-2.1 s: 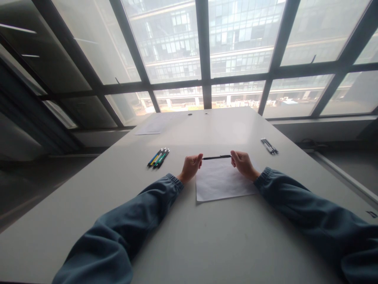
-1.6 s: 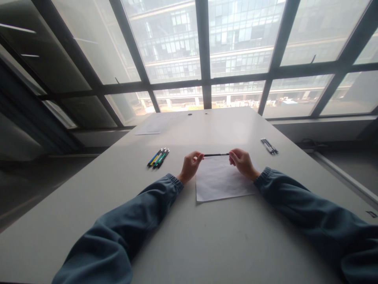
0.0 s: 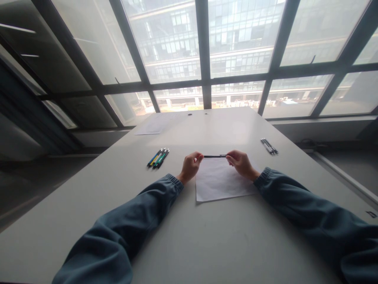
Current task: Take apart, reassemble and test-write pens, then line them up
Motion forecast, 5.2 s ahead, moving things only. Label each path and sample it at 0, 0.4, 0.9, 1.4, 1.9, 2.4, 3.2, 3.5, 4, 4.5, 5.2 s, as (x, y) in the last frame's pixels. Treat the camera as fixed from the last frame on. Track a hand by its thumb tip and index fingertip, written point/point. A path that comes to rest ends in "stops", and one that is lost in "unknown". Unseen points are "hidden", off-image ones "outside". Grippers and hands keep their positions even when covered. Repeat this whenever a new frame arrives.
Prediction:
left hand: (202, 155)/(203, 159) (202, 156)/(202, 162) (200, 153)/(198, 166) (202, 154)/(199, 167) (199, 154)/(206, 157) (205, 156)/(204, 153) (204, 154)/(203, 160) (203, 154)/(203, 163) (203, 154)/(202, 165) (201, 154)/(202, 165) (208, 160)/(203, 147)

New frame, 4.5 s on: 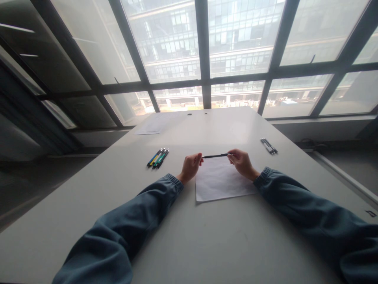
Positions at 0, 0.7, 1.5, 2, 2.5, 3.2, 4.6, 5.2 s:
left hand: (201, 154)/(202, 165) (208, 159)/(203, 147) (204, 155)/(204, 156) (202, 154)/(202, 161) (202, 154)/(200, 165) (202, 154)/(199, 168) (202, 158)/(206, 158) (208, 158)/(207, 159)

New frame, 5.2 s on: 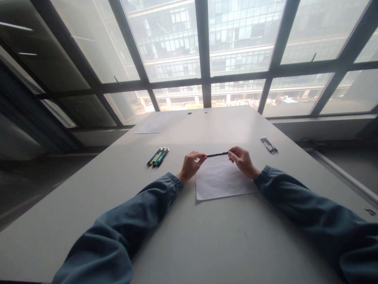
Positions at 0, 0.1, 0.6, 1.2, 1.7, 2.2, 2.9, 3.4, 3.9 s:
black pen barrel: (218, 155) (218, 155) (222, 155) (227, 156) (231, 155) (230, 157) (224, 157) stops
thin ink refill: hidden hidden (208, 156) (207, 155) (211, 156) (213, 158) (216, 160) (217, 157) (219, 155)
right hand: (228, 153)/(229, 153) (227, 154)/(228, 154) (229, 155)/(227, 156) (234, 156)/(231, 156) (238, 154)/(235, 155) (237, 157)/(234, 155) (224, 162)/(221, 161) (229, 157)/(227, 160) (229, 158)/(228, 161)

